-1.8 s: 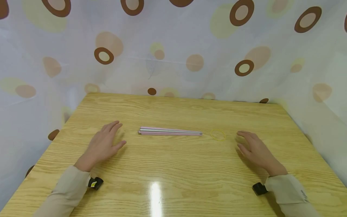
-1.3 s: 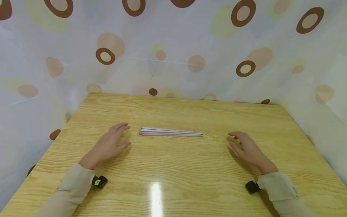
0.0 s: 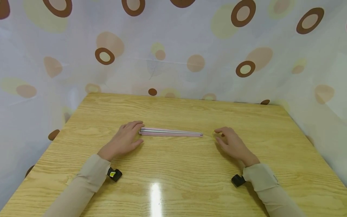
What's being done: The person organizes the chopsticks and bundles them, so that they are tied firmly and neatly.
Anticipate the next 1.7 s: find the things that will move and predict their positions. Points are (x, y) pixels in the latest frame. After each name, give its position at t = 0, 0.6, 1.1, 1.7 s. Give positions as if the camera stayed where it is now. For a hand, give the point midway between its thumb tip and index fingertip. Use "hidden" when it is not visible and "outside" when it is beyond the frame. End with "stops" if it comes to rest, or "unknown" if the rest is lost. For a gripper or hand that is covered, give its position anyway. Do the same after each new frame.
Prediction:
right hand: (218, 134) (211, 133) (206, 133) (199, 133)

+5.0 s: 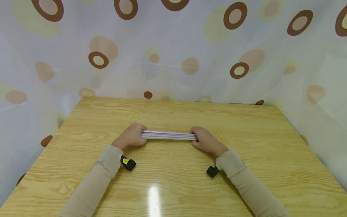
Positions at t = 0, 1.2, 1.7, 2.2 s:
left hand: (149, 137) (155, 137) (162, 142) (162, 141)
right hand: (195, 137) (195, 131) (198, 127) (193, 128)

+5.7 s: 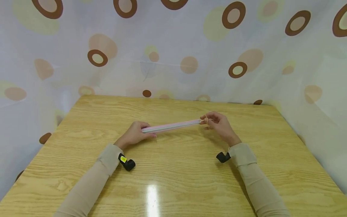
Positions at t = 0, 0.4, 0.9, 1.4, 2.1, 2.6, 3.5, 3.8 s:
bundle of pink and grey chopsticks: (170, 126) (172, 127) (174, 129) (175, 126) (172, 121) (172, 120) (175, 118) (175, 117)
yellow rubber band: (207, 121) (200, 121) (196, 125) (196, 128) (190, 126) (185, 126) (189, 126) (194, 127)
left hand: (160, 134) (161, 135) (163, 136) (165, 134) (163, 130) (163, 130) (167, 130) (167, 130)
right hand: (206, 118) (199, 119) (194, 123) (194, 125) (191, 126) (184, 125) (193, 119) (198, 115)

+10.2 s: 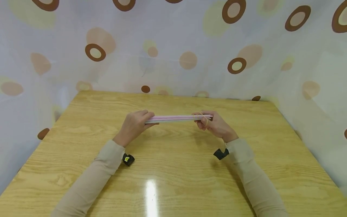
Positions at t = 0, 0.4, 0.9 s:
yellow rubber band: (204, 121) (200, 118) (195, 116)

